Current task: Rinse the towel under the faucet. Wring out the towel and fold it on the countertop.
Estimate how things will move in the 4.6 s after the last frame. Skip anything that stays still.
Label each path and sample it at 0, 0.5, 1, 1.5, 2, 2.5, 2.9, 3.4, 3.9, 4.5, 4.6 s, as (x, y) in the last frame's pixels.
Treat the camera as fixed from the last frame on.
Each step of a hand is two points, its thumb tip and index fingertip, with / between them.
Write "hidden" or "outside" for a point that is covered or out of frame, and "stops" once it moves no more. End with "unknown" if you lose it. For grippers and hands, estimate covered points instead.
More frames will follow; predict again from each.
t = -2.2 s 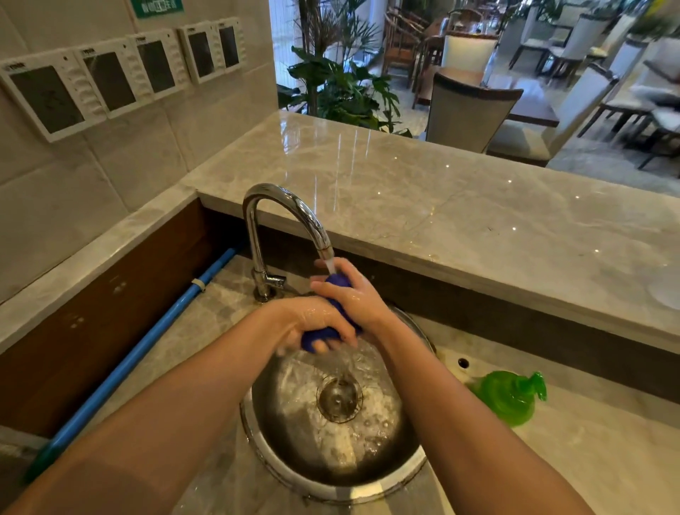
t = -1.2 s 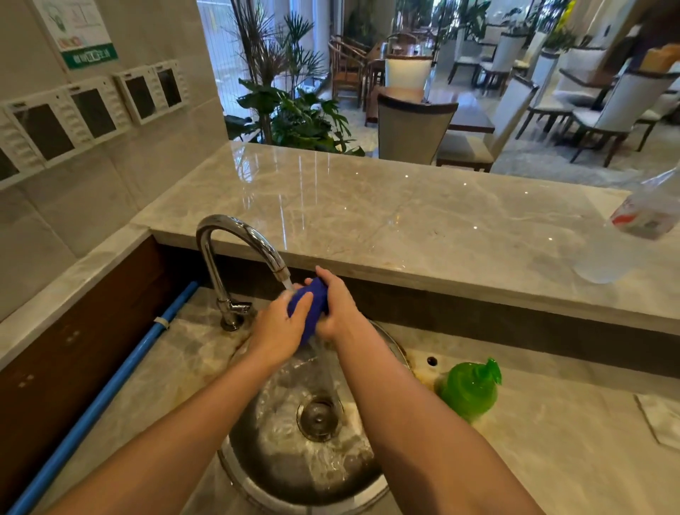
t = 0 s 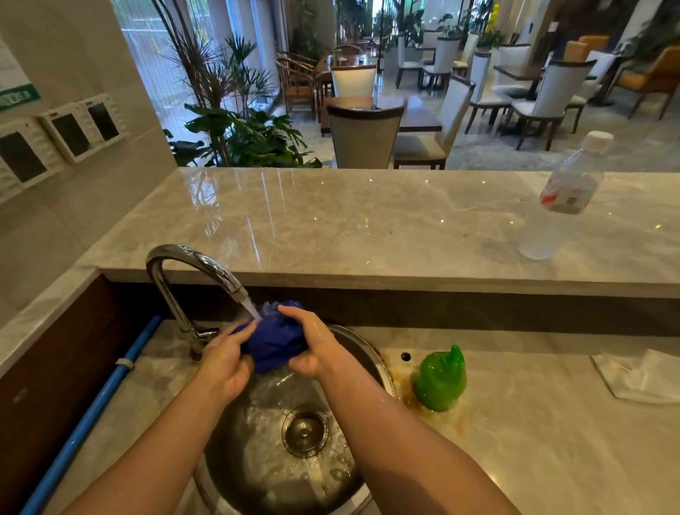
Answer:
blue towel: (273, 338) (266, 336) (276, 352) (269, 347) (262, 361) (258, 366) (254, 358) (270, 343) (277, 350) (282, 322) (289, 318)
left hand: (256, 326)/(258, 316) (260, 311)/(292, 334) (246, 312)/(254, 326) (272, 333)/(263, 343) (212, 343)/(211, 338) (214, 360)/(221, 338) (207, 342)/(213, 335) (204, 326)/(207, 320) (259, 316)/(301, 338) (312, 374)/(304, 358) (318, 381)/(318, 362)
right hand: (270, 313)/(268, 318) (266, 301)/(260, 311) (245, 310)/(241, 319) (259, 330)/(249, 336) (264, 331)/(257, 334) (265, 330)/(255, 334) (261, 321)/(253, 328) (277, 304)/(264, 314) (267, 303)/(267, 314) (253, 319)/(260, 312) (258, 304)/(271, 306)

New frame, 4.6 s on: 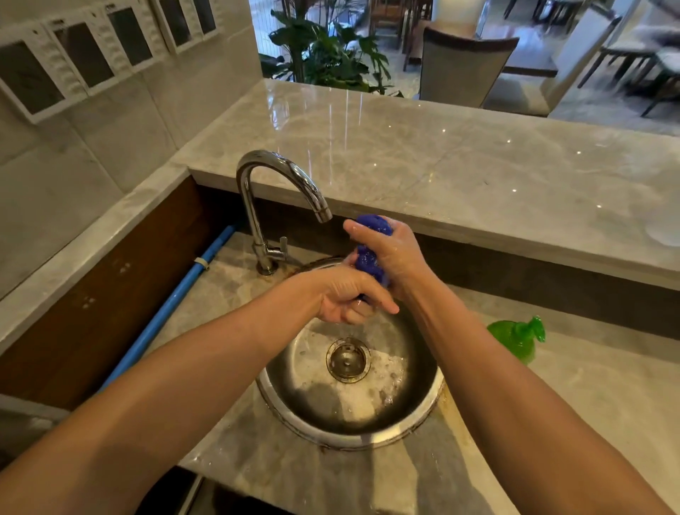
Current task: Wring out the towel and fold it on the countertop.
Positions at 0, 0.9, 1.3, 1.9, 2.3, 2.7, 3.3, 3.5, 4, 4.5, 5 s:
blue towel: (371, 250) (384, 278) (366, 269) (347, 271) (387, 275) (400, 275) (391, 279) (402, 269) (390, 295) (373, 309) (399, 322)
left hand: (390, 317)/(391, 299) (382, 312)/(378, 304) (381, 292)/(385, 286) (372, 256)/(379, 260) (411, 290)/(406, 294) (420, 284)/(418, 301) (413, 280)/(434, 296) (428, 288)/(450, 296) (393, 319)/(384, 308) (370, 325)/(366, 326) (389, 346)/(389, 302)
right hand: (344, 228)/(354, 234) (375, 236)/(382, 253) (378, 232)/(371, 237) (363, 274)/(356, 260) (387, 251)/(361, 249) (377, 232)/(382, 243) (371, 237)/(371, 235) (387, 237)/(363, 221) (387, 230)/(378, 240) (392, 297)/(388, 296) (394, 286)/(385, 301)

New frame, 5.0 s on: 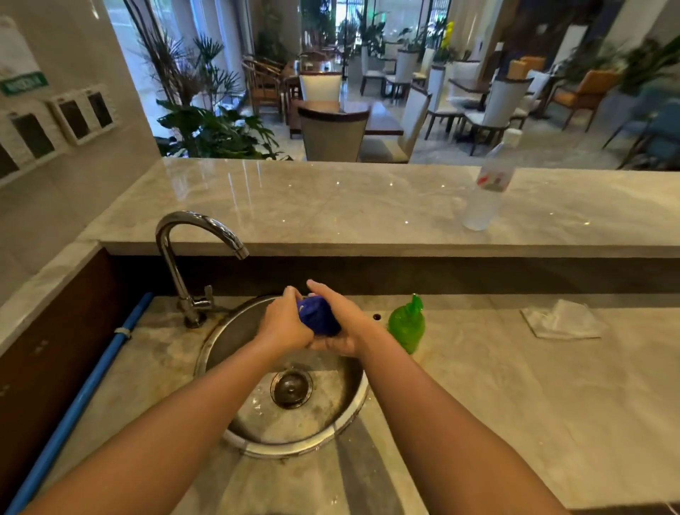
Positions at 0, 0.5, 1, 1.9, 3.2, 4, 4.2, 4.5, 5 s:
blue towel: (317, 315) (385, 351) (483, 328) (486, 337) (485, 311) (470, 386) (478, 350) (461, 417) (440, 406)
left hand: (314, 338)/(306, 304) (361, 317)/(375, 316) (422, 324)/(441, 321) (485, 317)/(464, 299) (442, 331)/(429, 323) (394, 360)/(404, 358) (402, 337)/(412, 333) (385, 460)/(401, 464) (386, 422)/(377, 395)
right hand: (305, 287)/(303, 303) (412, 345)/(400, 337) (529, 294)/(519, 309) (538, 292)/(534, 289) (548, 302)/(542, 298) (521, 373)/(520, 369) (542, 342)/(540, 340) (551, 457)/(543, 451) (488, 405)/(505, 397)

